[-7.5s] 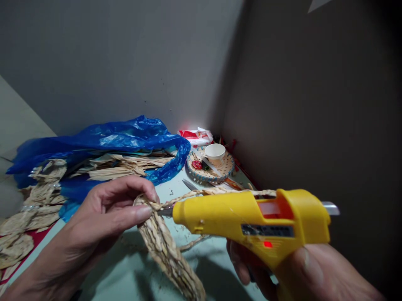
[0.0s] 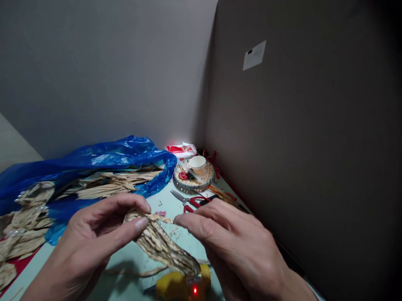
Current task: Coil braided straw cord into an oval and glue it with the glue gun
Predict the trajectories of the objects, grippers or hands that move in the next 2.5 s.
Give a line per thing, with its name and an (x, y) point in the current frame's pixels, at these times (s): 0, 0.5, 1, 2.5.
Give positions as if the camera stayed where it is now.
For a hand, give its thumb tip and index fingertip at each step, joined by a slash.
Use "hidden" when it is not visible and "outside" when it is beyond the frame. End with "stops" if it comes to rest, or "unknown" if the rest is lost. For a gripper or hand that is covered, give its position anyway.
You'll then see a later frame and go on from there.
oval coil of braided straw cord: (162, 247) (169, 243) (167, 247) (169, 239)
left hand: (150, 218)/(140, 215) (157, 219)/(150, 216) (160, 223)/(150, 219) (162, 219)/(162, 220)
right hand: (195, 241)/(174, 228) (205, 239)/(185, 243) (206, 249)/(181, 251) (193, 240)/(182, 232)

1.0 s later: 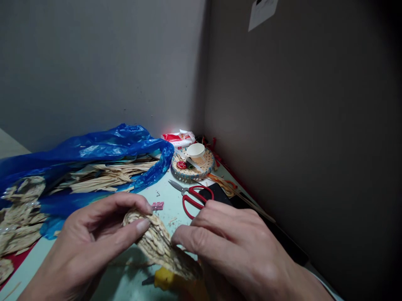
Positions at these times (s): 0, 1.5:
oval coil of braided straw cord: (160, 245) (162, 236)
left hand: (151, 218)/(142, 214) (153, 214)/(155, 214)
right hand: (204, 246)/(175, 252) (189, 237)/(177, 228)

